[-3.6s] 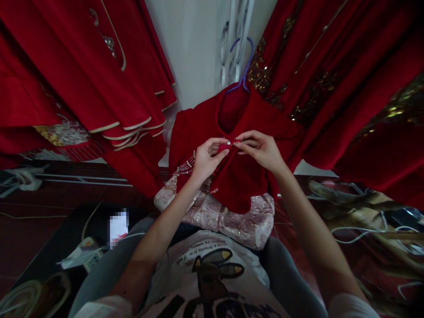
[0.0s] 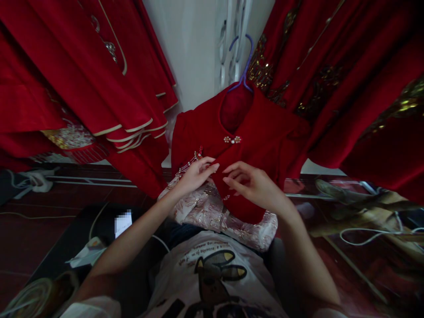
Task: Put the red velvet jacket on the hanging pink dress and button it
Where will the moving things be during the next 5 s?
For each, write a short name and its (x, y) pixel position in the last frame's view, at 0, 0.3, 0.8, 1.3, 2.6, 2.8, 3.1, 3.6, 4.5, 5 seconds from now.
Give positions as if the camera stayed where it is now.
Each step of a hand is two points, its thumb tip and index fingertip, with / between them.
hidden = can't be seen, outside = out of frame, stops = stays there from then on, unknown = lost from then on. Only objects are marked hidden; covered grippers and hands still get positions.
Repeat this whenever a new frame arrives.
left hand: (219, 166)/(220, 166) (211, 166)/(211, 168) (201, 157)/(197, 149) (202, 159)/(199, 151) (199, 159)/(201, 150) (192, 173)/(193, 168) (199, 189)/(204, 179) (206, 183)/(207, 179) (209, 180)/(204, 178) (208, 180)/(206, 177)
right hand: (225, 178)/(225, 173) (212, 168)/(217, 164) (212, 168)/(213, 163) (211, 157)/(207, 152) (211, 157)/(208, 153) (222, 170)/(218, 169) (218, 181)/(220, 178) (214, 181)/(214, 177) (211, 176)/(209, 174) (211, 176)/(210, 172)

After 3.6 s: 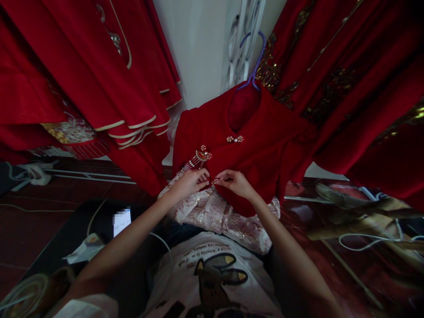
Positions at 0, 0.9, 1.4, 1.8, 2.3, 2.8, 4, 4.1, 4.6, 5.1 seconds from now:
red velvet jacket: (238, 151) (240, 151) (240, 151) (240, 151) (238, 151) (239, 151) (240, 153) (241, 152) (245, 151) (247, 153)
left hand: (208, 184)/(210, 180) (212, 181)/(207, 178) (210, 181)/(209, 178) (210, 182)/(210, 180) (198, 167)/(197, 166) (210, 182)/(209, 180) (209, 154)/(210, 152) (210, 154)/(211, 153) (232, 144)/(234, 137) (242, 142)/(242, 141)
right hand: (217, 182)/(217, 178) (214, 177)/(213, 175) (215, 177)/(213, 173) (215, 177)/(212, 174) (242, 158)/(241, 152) (222, 178)/(218, 175) (222, 188)/(219, 186) (222, 189)/(218, 186) (234, 199)/(229, 197) (254, 192)/(243, 183)

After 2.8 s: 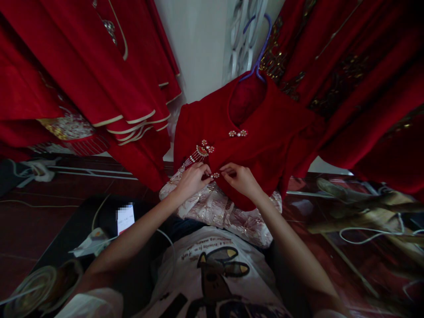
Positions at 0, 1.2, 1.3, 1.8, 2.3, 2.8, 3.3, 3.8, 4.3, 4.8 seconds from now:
red velvet jacket: (241, 147) (245, 148) (246, 148) (252, 146) (261, 149) (260, 154) (252, 111) (254, 109) (179, 164) (179, 164)
pink brocade dress: (219, 208) (219, 208) (219, 208) (219, 208) (219, 208) (219, 208) (219, 208) (219, 208) (230, 183) (229, 184)
left hand: (212, 178)/(211, 176) (211, 150)/(211, 148) (212, 150)/(213, 149) (234, 139)/(237, 132) (245, 137)/(245, 136) (240, 135)/(238, 134) (214, 115)/(209, 116) (203, 116)/(193, 113) (193, 117)/(196, 110) (179, 117)/(179, 122)
right hand: (225, 174)/(220, 171) (224, 184)/(221, 182) (224, 185)/(221, 182) (236, 195)/(232, 193) (258, 189)/(246, 180) (251, 108)/(245, 101) (270, 123)/(292, 111) (304, 105)/(308, 123) (312, 117)/(308, 115) (321, 120)/(318, 119)

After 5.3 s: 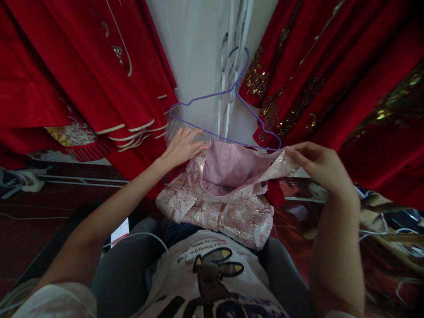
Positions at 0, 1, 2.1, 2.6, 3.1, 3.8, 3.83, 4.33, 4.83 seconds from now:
red velvet jacket: (275, 193) (275, 193) (275, 193) (275, 193) (275, 193) (177, 164) (177, 163) (168, 147) (182, 148)
pink brocade dress: (222, 194) (224, 191) (223, 192) (221, 186) stops
left hand: (205, 149)/(201, 147) (205, 146)/(201, 146) (224, 150)/(220, 154) (167, 127)/(167, 137) (181, 111)/(181, 119) (175, 171)/(173, 163) (175, 170)/(174, 164) (178, 107)/(178, 112) (194, 105)/(192, 106)
right hand: (287, 152)/(286, 152) (305, 152)/(305, 151) (280, 113)/(278, 111) (281, 113)/(280, 111) (282, 112)/(281, 112) (273, 120)/(271, 120) (273, 120)/(271, 120) (280, 116)/(279, 115) (279, 118)/(279, 114)

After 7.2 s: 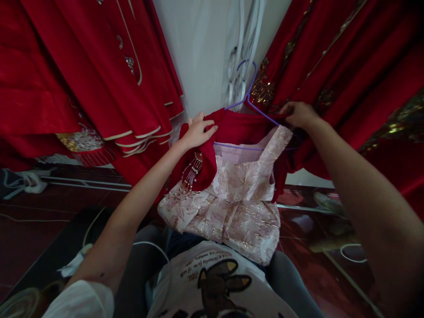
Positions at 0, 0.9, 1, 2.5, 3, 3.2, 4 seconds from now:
red velvet jacket: (232, 130) (242, 134) (242, 139) (239, 156) stops
left hand: (216, 127)/(213, 131) (223, 132)/(219, 134) (222, 132)/(218, 133) (228, 154)/(228, 150) (226, 151)/(230, 148) (227, 151)/(232, 149) (238, 151)/(236, 150)
right hand: (287, 119)/(281, 116) (253, 156)/(254, 142) (244, 158)/(244, 144) (239, 152)/(242, 147) (239, 150)/(241, 144) (240, 148)/(241, 143) (244, 147)/(243, 140)

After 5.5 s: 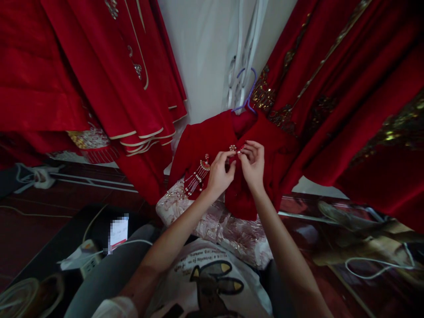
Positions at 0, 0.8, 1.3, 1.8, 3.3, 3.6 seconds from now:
left hand: (234, 161)/(236, 153) (225, 157)/(224, 151) (218, 164)/(219, 160) (208, 160)/(204, 157) (209, 161)/(211, 158) (203, 174)/(203, 168)
right hand: (241, 157)/(248, 147) (253, 167)/(255, 164) (242, 195)/(243, 177) (218, 169)/(224, 161) (214, 158)/(211, 152) (225, 174)/(221, 173)

